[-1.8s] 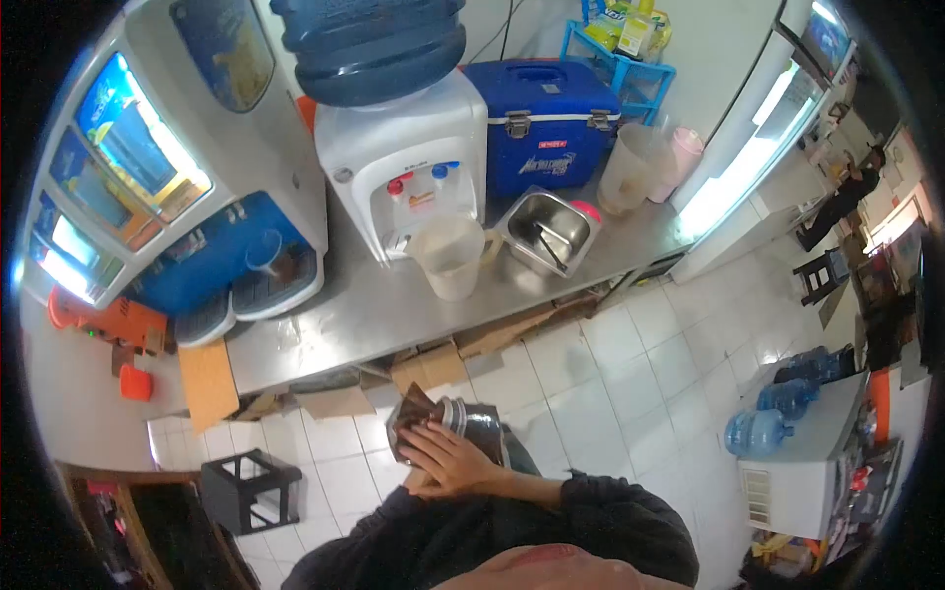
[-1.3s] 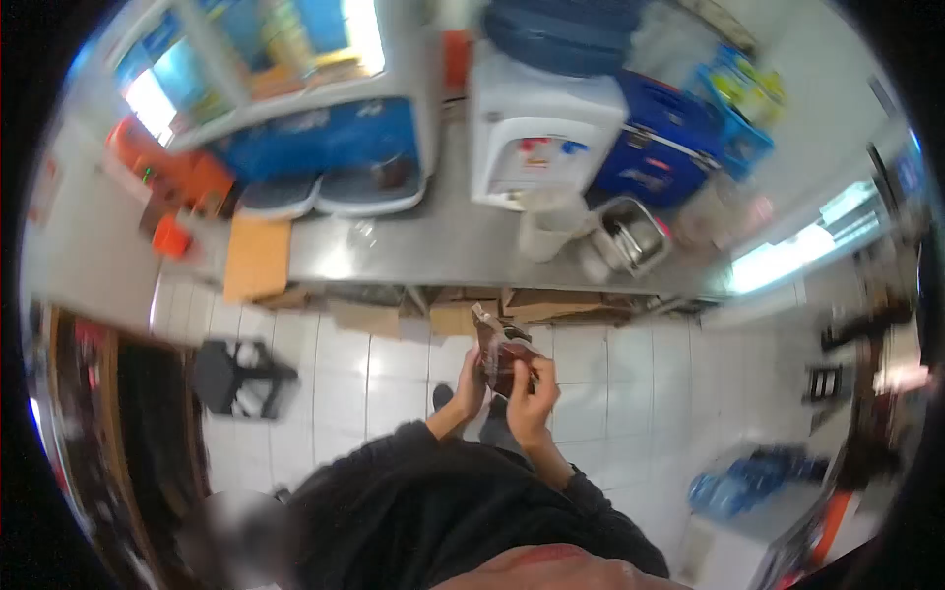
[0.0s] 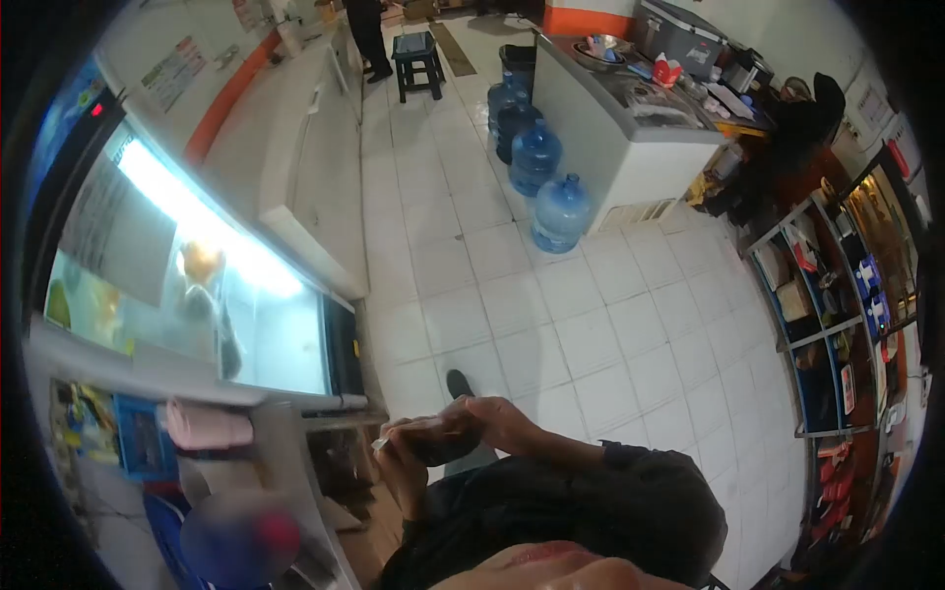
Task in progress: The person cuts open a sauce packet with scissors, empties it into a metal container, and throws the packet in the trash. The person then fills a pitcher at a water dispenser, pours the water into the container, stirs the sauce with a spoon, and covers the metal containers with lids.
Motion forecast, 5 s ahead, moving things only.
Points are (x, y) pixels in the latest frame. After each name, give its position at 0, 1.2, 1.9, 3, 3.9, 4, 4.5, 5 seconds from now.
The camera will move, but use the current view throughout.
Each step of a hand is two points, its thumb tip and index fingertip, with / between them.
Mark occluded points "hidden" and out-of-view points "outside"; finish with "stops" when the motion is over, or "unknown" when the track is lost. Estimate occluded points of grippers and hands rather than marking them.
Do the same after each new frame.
brown sauce packet: (434, 440) (400, 26) outside outside outside outside outside outside
left hand: (393, 425)/(416, 420) (391, 21)/(390, 26) outside outside outside outside outside outside
right hand: (466, 400)/(442, 414) (412, 24)/(411, 25) outside outside outside outside outside outside

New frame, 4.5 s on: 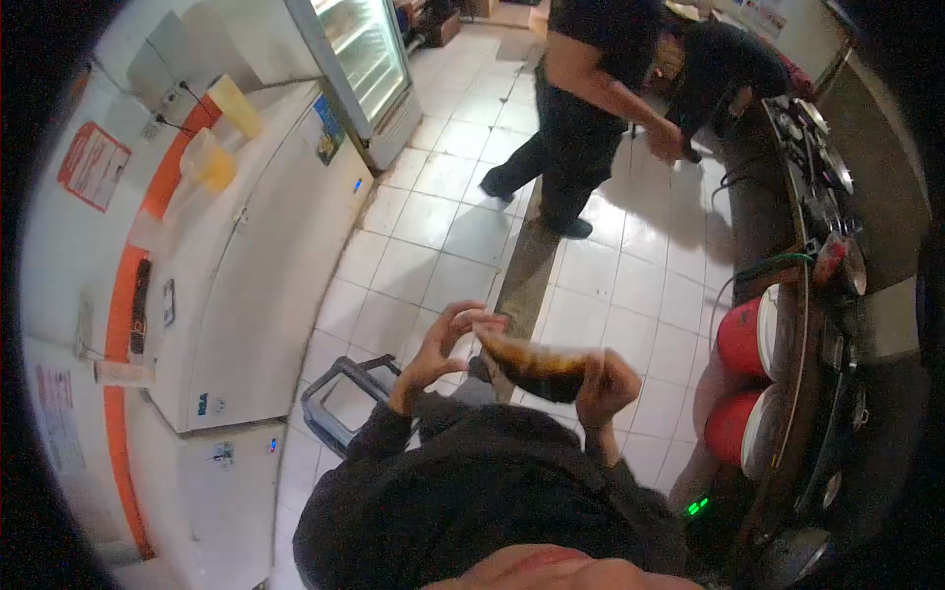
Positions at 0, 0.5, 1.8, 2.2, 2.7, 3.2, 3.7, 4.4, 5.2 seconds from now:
brown sauce packet: (539, 369) (526, 103) outside outside outside outside outside outside outside
black-handled scissors: hidden hidden outside outside (652, 0) outside outside outside outside
left hand: (482, 372)/(491, 329) (518, 97)/(518, 99) outside outside outside outside outside outside outside
right hand: (592, 350)/(591, 368) (567, 83)/(561, 93) outside outside (656, 3)/(659, 2) outside outside stops

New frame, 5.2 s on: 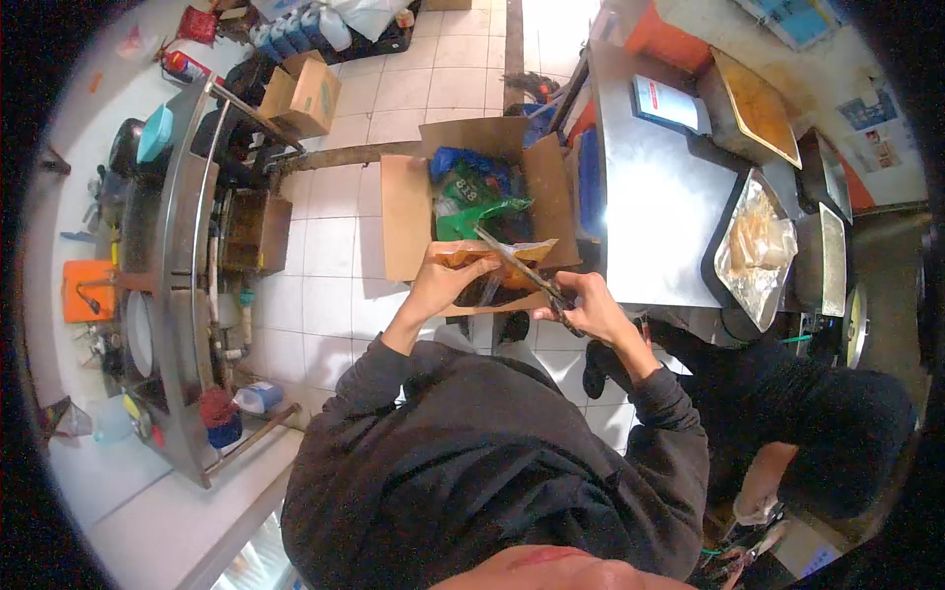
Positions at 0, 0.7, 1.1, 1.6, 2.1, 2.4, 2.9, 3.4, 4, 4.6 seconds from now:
brown sauce packet: (499, 270) (492, 258) (507, 302) (468, 571) outside outside outside outside outside outside
black-handled scissors: (534, 277) (650, 234) (689, 241) (689, 241) (689, 241) hidden hidden hidden hidden hidden
left hand: (491, 266)/(494, 258) (487, 248)/(487, 245) (499, 293)/(501, 290) (475, 572)/(477, 568) outside outside outside outside outside outside
right hand: (535, 319)/(553, 291) (649, 247)/(664, 249) (622, 325)/(632, 316) (417, 558)/(423, 556) (335, 588)/(339, 589) (337, 548)/(331, 542) outside outside outside outside

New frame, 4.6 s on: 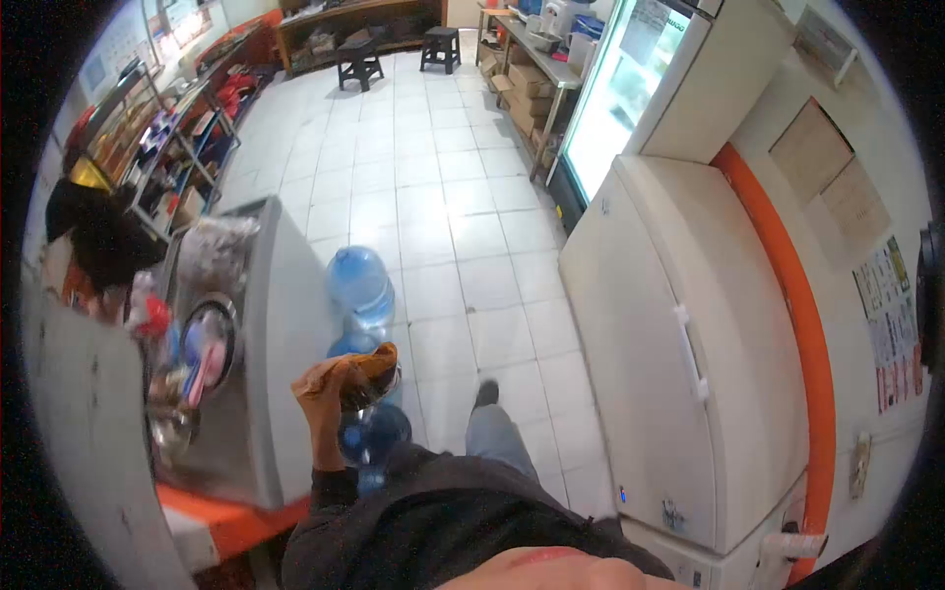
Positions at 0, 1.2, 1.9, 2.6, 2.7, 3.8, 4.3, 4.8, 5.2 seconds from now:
brown sauce packet: (363, 378) (466, 23) (493, 6) (526, 12) (528, 14) (536, 24) stops
black long-handled spoon: hidden hidden (541, 34) (561, 50) stops
left hand: (341, 365)/(340, 361) (457, 19)/(457, 19) (490, 4)/(491, 4) (530, 2)/(531, 4) (533, 4)/(534, 6) (550, 28)/(545, 28) (548, 30)/(547, 30) (548, 24)/(551, 24) (544, 23)/(546, 23)
right hand: (563, 505)/(565, 508) (545, 69)/(547, 73) (535, 25)/(536, 23) (522, 18)/(530, 22) (521, 20)/(526, 26) (536, 21)/(532, 19) (535, 20)/(534, 20) (535, 22)/(533, 22) (540, 29)/(540, 28)

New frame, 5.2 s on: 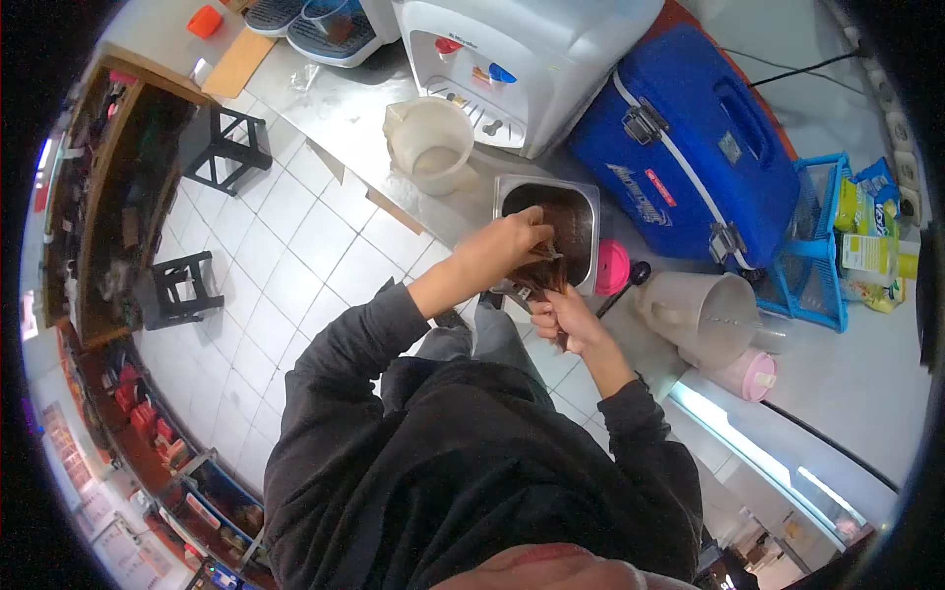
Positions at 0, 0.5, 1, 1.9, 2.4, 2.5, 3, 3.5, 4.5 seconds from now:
brown sauce packet: (539, 274) (553, 267) (557, 265) (548, 272) (567, 297) (570, 300) (560, 287) (555, 269) (556, 264)
left hand: (538, 257)/(545, 243) (545, 296)/(547, 277) (549, 254)/(557, 256) (556, 252)/(572, 265) (560, 255)/(581, 279) (559, 255)/(581, 279) (553, 246)/(580, 269) (549, 239)/(579, 263) (561, 247)/(572, 261)
right hand: (539, 291)/(537, 294) (555, 271)/(546, 292) (566, 263)/(566, 275) (553, 298)/(557, 295) (543, 294)/(544, 288) (544, 300)/(546, 292) (540, 301)/(544, 301) (539, 284)/(549, 290) (552, 280)/(554, 293)

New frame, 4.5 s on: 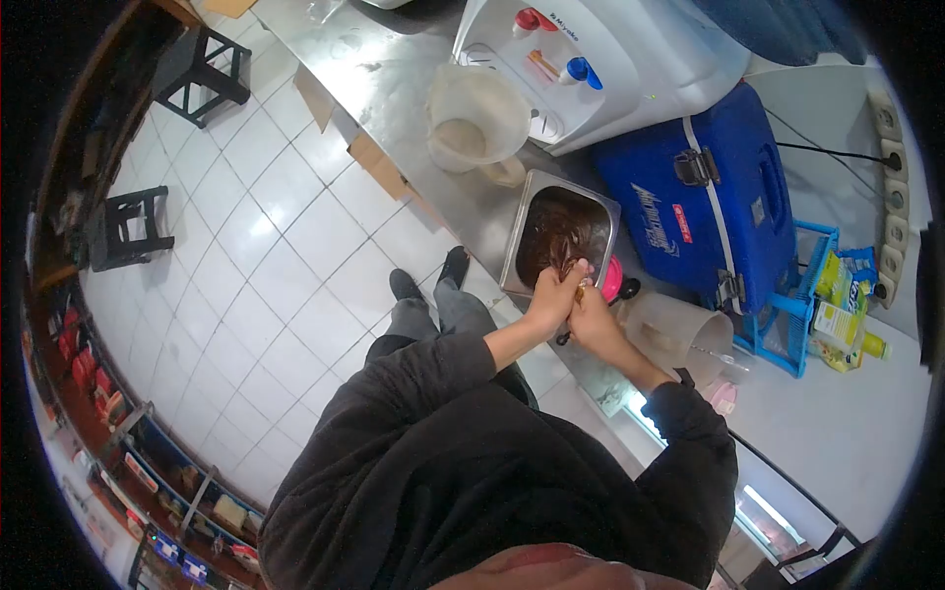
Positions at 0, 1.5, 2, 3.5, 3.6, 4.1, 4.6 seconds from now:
brown sauce packet: (573, 274) (571, 279) (572, 292) (572, 303) (573, 303) (572, 271) (573, 309)
left hand: (584, 261)/(589, 275) (574, 245)/(580, 266) (577, 262)/(589, 271) (571, 255)/(580, 258) (572, 252)/(582, 257) (580, 261)/(587, 268) (579, 245)/(584, 267)
right hand: (565, 289)/(564, 302) (563, 294)/(563, 281) (574, 274)/(566, 278) (575, 276)/(561, 280) (586, 268)/(567, 274) (570, 281)/(565, 282) (568, 312)/(556, 313)

